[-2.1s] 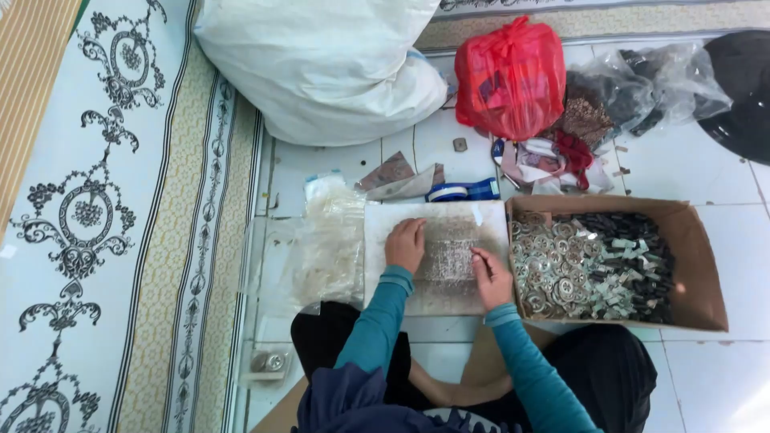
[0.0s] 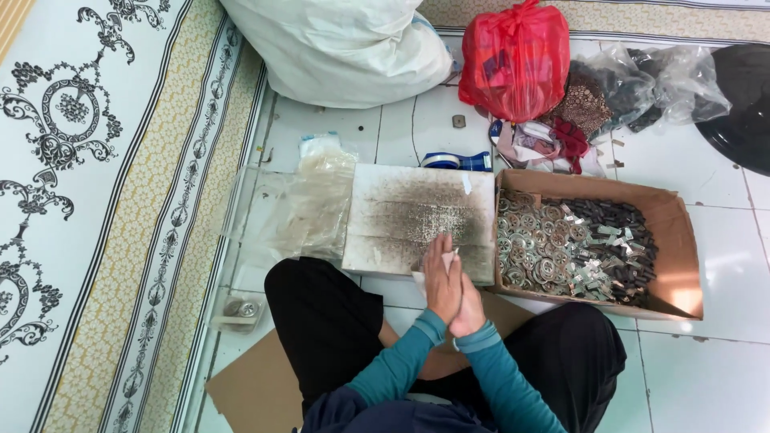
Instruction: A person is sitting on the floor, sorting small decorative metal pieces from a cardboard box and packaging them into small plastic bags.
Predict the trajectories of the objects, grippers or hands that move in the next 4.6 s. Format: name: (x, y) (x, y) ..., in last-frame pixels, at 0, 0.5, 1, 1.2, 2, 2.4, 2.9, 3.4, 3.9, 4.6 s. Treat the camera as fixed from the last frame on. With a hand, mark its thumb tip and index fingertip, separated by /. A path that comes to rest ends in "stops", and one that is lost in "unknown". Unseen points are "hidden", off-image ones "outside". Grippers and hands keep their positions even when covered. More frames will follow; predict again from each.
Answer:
small brownish-grey cloth: (438, 268) (428, 250) (398, 161) (395, 126) (399, 148) stops
round silver metal ornament: hidden hidden hidden hidden hidden hidden (528, 232) (440, 201) stops
left hand: (460, 257)/(448, 232) (421, 245)/(431, 234) (398, 158)/(397, 147) (386, 125)/(382, 123) (529, 230)/(540, 226) (512, 251)/(514, 242) (522, 233)/(524, 228) (435, 201)/(433, 197) (433, 198)/(429, 197) (522, 234)/(527, 228)
right hand: (465, 265)/(444, 249) (436, 255)/(430, 239) (434, 286)/(427, 273) (449, 289)/(442, 277) (540, 246)/(541, 237) (521, 259)/(524, 254) (531, 235)/(533, 230) (447, 201)/(450, 196) (443, 198)/(446, 196) (532, 239)/(534, 234)

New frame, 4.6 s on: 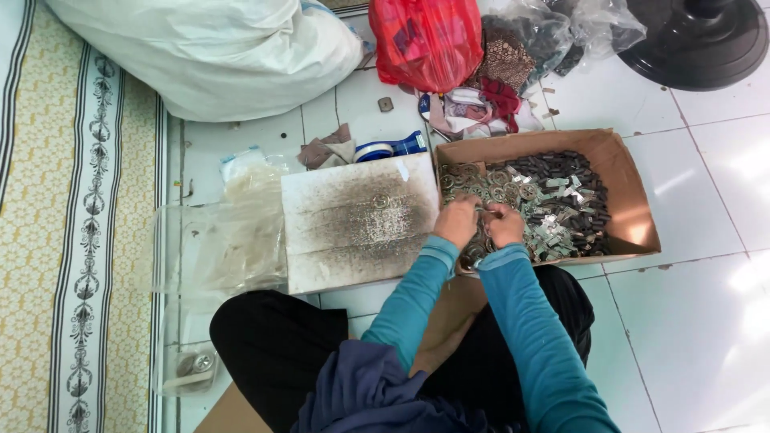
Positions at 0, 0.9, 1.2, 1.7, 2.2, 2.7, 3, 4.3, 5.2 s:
round silver metal ornament: hidden hidden (470, 209) (399, 209) (379, 208) stops
left hand: (472, 209)/(476, 201) (462, 212)/(461, 192) (461, 204)/(463, 196) (393, 212)/(391, 205) (377, 215)/(369, 209) (435, 205)/(435, 201) (458, 218)/(459, 219) (393, 227)/(389, 226) (377, 216)/(373, 212)
right hand: (486, 210)/(487, 204) (479, 208)/(481, 203) (476, 207)/(480, 203) (408, 208)/(409, 201) (388, 209)/(393, 201) (453, 189)/(450, 186) (474, 217)/(477, 210) (400, 225)/(404, 218) (400, 214)/(401, 208)

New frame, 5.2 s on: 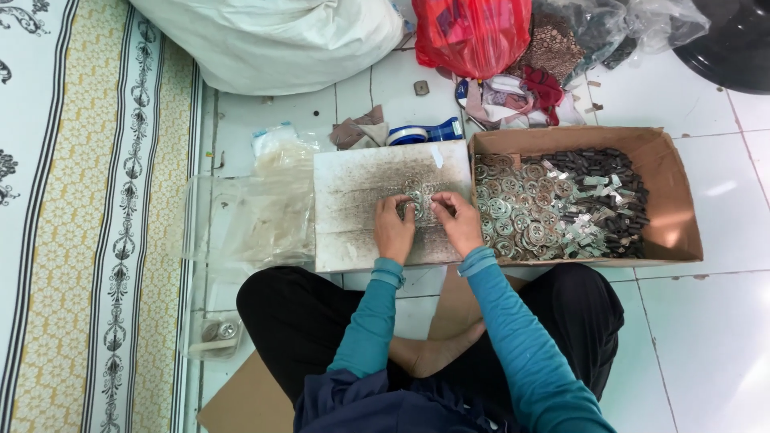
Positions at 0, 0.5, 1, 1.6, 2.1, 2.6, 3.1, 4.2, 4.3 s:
round silver metal ornament: hidden hidden hidden (486, 203) (415, 222) (425, 215) (414, 220) stops
left hand: (409, 205)/(406, 201) (491, 218)/(492, 219) (487, 209)/(486, 216) (482, 207)/(483, 200) (410, 224)/(403, 219) (435, 217)/(433, 206) (495, 232)/(492, 232) (502, 215)/(501, 209) (499, 210)/(498, 206)
right hand: (432, 205)/(434, 199) (503, 219)/(503, 213) (496, 222)/(496, 210) (492, 203)/(494, 199) (416, 216)/(421, 212) (463, 199)/(464, 200) (502, 225)/(504, 217) (511, 215)/(513, 209) (508, 210)/(510, 204)

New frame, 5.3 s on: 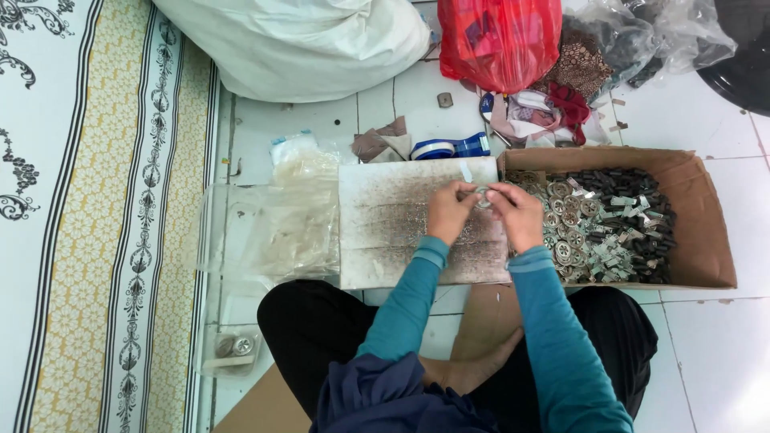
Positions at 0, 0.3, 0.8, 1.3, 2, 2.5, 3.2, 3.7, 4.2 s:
round silver metal ornament: (482, 196) (535, 221) (530, 222) (529, 222) (437, 196) stops
round silver metal ornament: hidden hidden hidden hidden hidden hidden hidden (514, 205) (458, 192)
left hand: (481, 196)/(476, 190) (531, 219)/(527, 213) (523, 215)/(521, 215) (522, 215)/(520, 215) (428, 194)/(423, 191) (505, 198)/(507, 193) (517, 225)/(513, 226) (512, 205)/(513, 200) (452, 189)/(452, 183)
right hand: (487, 195)/(489, 186) (541, 219)/(544, 212) (539, 222)/(543, 213) (531, 223)/(538, 218) (440, 193)/(445, 185) (519, 193)/(522, 186) (533, 229)/(532, 216) (515, 210)/(518, 203) (462, 190)/(463, 184)

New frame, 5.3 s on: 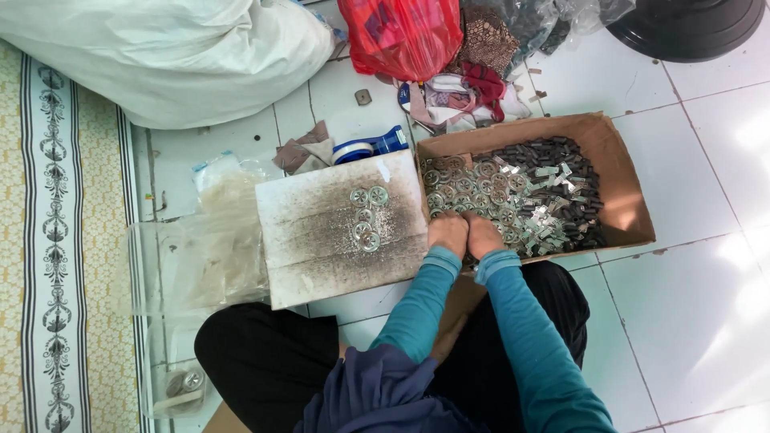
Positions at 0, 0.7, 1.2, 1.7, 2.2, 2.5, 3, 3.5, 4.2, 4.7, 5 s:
round silver metal ornament: hidden (427, 205) (371, 206) stops
round silver metal ornament: hidden hidden hidden hidden hidden hidden (410, 217) (372, 219) stops
left hand: (457, 226)/(455, 225) (426, 210)/(419, 202) (370, 215)/(361, 207) (449, 209)/(454, 205) (456, 229)/(456, 229) (453, 225)/(453, 222) (413, 222)/(407, 212) (368, 225)/(361, 218) (447, 209)/(448, 210) (440, 208)/(441, 207) (443, 206)/(449, 197)
right hand: (462, 228)/(460, 218) (431, 205)/(430, 194) (376, 205)/(377, 194) (460, 196)/(464, 189) (456, 230)/(453, 222) (463, 227)/(459, 223) (414, 216)/(413, 208) (375, 216)/(377, 207) (453, 216)/(454, 204) (450, 209)/(452, 209) (460, 210)/(460, 206)

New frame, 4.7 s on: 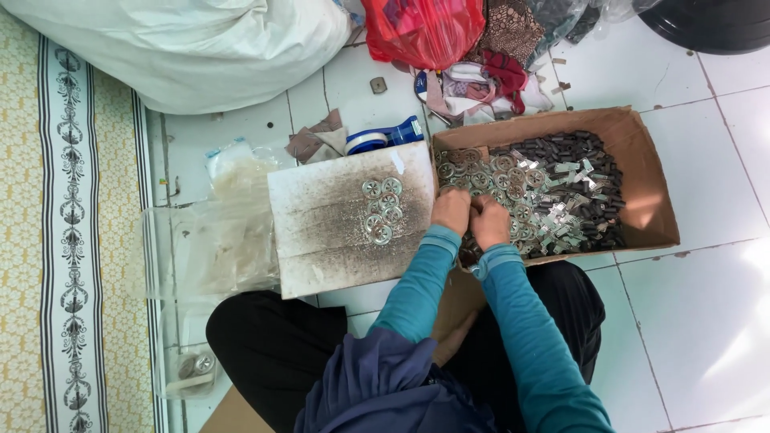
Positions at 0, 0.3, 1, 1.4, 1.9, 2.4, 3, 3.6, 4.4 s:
round silver metal ornament: hidden hidden hidden hidden hidden (479, 206) (453, 219) (468, 216) (398, 238)
left hand: (460, 203)/(460, 203) (463, 202)/(469, 192) (392, 234)/(386, 229) (402, 224)/(397, 217) (466, 208)/(465, 209) (467, 214)/(470, 197) (453, 223)/(449, 214) (444, 248)/(448, 227) (378, 254)/(384, 245)
right hand: (470, 205)/(472, 205) (481, 206)/(481, 202) (403, 225)/(402, 218) (407, 217)/(408, 208) (480, 207)/(477, 193) (482, 209)/(480, 195) (456, 214)/(456, 209) (470, 216)/(474, 210) (399, 233)/(402, 226)

